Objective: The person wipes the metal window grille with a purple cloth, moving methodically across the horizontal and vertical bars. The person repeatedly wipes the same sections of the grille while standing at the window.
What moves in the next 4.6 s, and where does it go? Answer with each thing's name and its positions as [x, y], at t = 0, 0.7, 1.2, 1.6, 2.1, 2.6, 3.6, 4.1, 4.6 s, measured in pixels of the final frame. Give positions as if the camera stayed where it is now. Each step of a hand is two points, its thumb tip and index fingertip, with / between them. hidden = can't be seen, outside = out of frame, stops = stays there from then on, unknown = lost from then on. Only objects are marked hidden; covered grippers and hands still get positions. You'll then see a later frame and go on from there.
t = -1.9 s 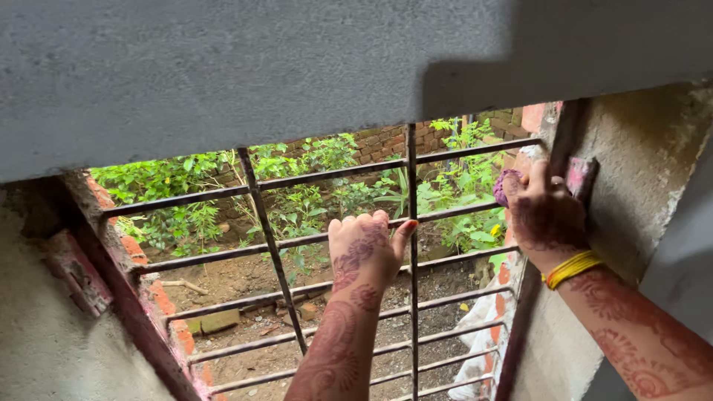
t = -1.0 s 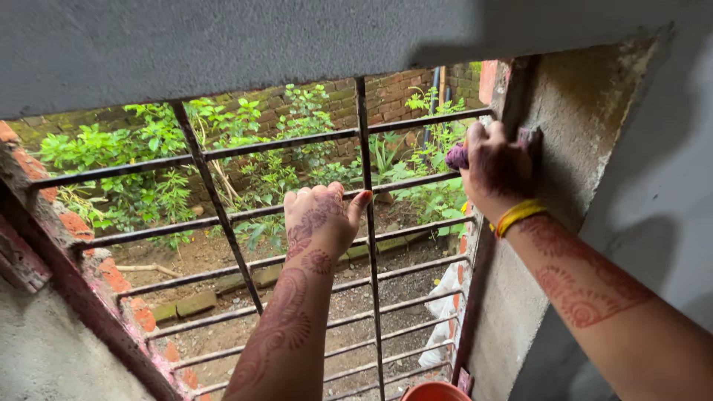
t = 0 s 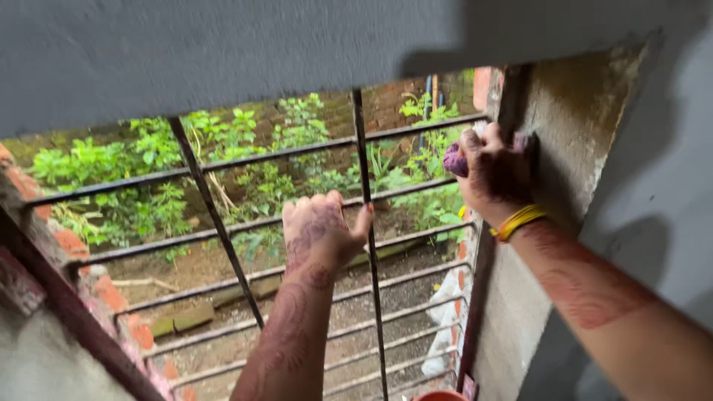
purple cloth: [457, 159] [470, 119] [477, 114] [469, 183] [465, 202] [455, 153] [453, 153] [454, 158] [446, 160]
right hand: [458, 163]/[464, 146] [478, 134]/[486, 108] [484, 120]/[493, 102] [468, 197]/[478, 168] [462, 210]/[470, 187] [464, 142]/[469, 125] [459, 159]/[463, 136] [456, 150]/[462, 138] [455, 157]/[450, 142]

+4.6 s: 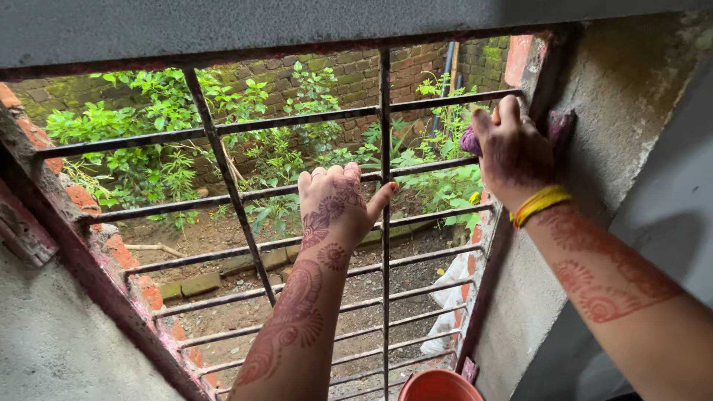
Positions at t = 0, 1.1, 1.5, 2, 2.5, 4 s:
purple cloth: [472, 139] [481, 116] [421, 159] [398, 183] [124, 212] [210, 216]
left hand: [395, 187]/[353, 179] [395, 189]/[353, 181] [394, 191]/[351, 185] [386, 193]/[369, 139] [178, 223]/[100, 202] [220, 239]/[214, 193]
right hand: [483, 136]/[478, 120] [490, 123]/[500, 106] [418, 162]/[427, 138] [418, 172]/[397, 153] [411, 143]/[418, 149] [401, 153]/[414, 175]

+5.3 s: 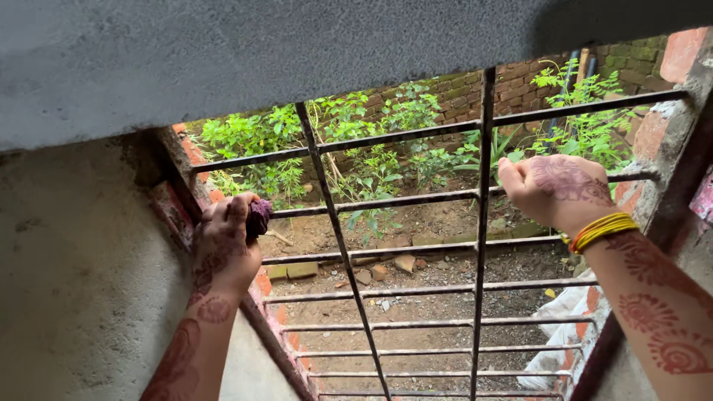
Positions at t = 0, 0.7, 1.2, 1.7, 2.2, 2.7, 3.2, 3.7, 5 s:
purple cloth: [255, 217] [342, 200] [324, 191] [324, 187] [325, 198] [334, 202] [430, 201] [384, 193] [375, 204]
left hand: [251, 234]/[252, 198] [368, 209]/[335, 190] [345, 174]/[321, 167] [338, 178]/[302, 163] [338, 168]/[308, 163] [335, 187]/[302, 195] [462, 189]/[460, 173] [390, 185]/[375, 166] [380, 197]/[373, 177]

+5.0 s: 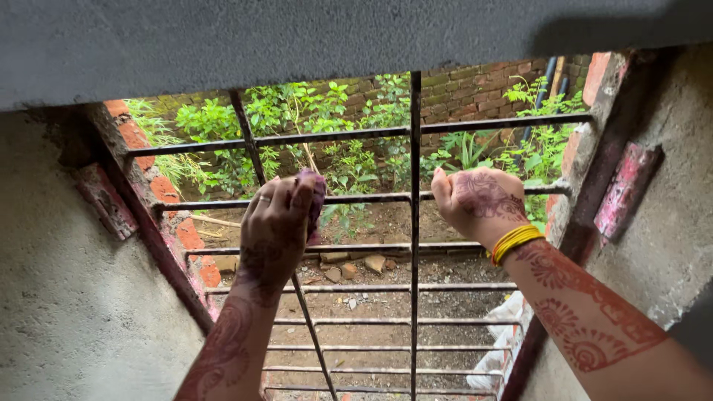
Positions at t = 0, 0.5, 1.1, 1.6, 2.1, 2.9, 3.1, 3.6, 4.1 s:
purple cloth: [311, 200] [373, 191] [405, 188] [321, 190] [374, 195] [420, 183] [421, 172] [409, 188] [474, 201]
left hand: [317, 194]/[310, 173] [377, 193]/[385, 175] [399, 191]/[396, 174] [330, 189]/[318, 176] [374, 188]/[375, 174] [432, 148]/[425, 156] [431, 148]/[414, 151] [420, 203]/[398, 161] [463, 174]/[441, 148]
right hand: [440, 174]/[455, 202] [437, 177]/[450, 201] [438, 172]/[451, 195] [438, 175]/[449, 199] [438, 178]/[450, 199] [445, 198]/[457, 202] [438, 197]/[448, 194] [440, 187]/[451, 198] [462, 207]/[476, 148]

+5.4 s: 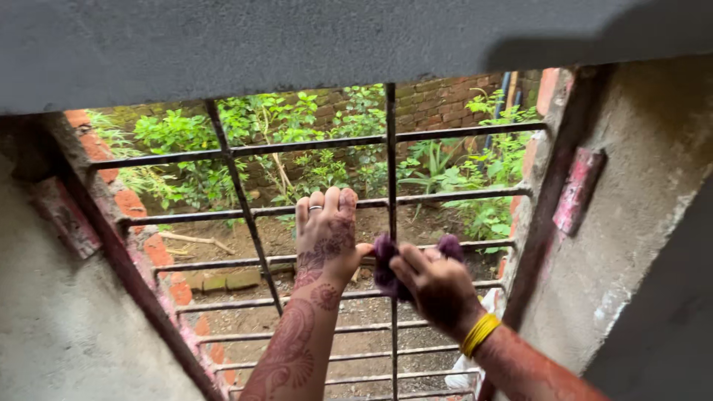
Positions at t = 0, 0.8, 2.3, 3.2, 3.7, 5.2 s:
purple cloth: [403, 265] [391, 228] [395, 230] [389, 214] [387, 215] [389, 258]
left hand: [375, 249]/[348, 195] [375, 249]/[352, 194] [373, 240]/[351, 189] [379, 242]/[352, 189] [376, 245]/[353, 192] [356, 234]/[351, 187]
right hand: [392, 264]/[394, 245] [389, 231]/[393, 199] [392, 238]/[399, 218] [397, 208]/[398, 196] [394, 206]/[395, 198] [402, 267]/[396, 257]

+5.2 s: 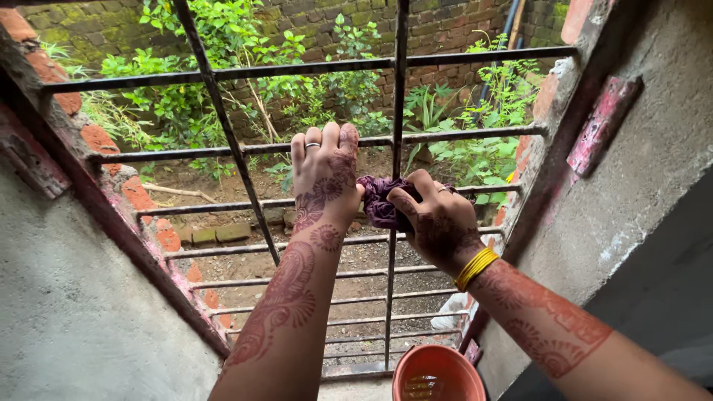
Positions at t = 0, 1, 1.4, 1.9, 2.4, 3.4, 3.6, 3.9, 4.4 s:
purple cloth: [387, 203] [386, 197] [387, 174] [388, 169] [383, 138] [380, 197] [376, 157] [377, 210] [380, 206]
left hand: [351, 179]/[344, 127] [340, 172]/[353, 130] [349, 171]/[352, 127] [342, 170]/[351, 126] [346, 176]/[353, 127] [348, 170]/[353, 134] [356, 189]/[351, 130] [331, 176]/[349, 136] [349, 189]/[344, 136]
right hand: [400, 212]/[394, 201] [406, 203]/[394, 186] [403, 176]/[395, 156] [402, 168]/[395, 147] [401, 141]/[391, 115] [389, 194]/[389, 184] [395, 154]/[391, 136] [398, 223]/[386, 199] [395, 203]/[391, 186]

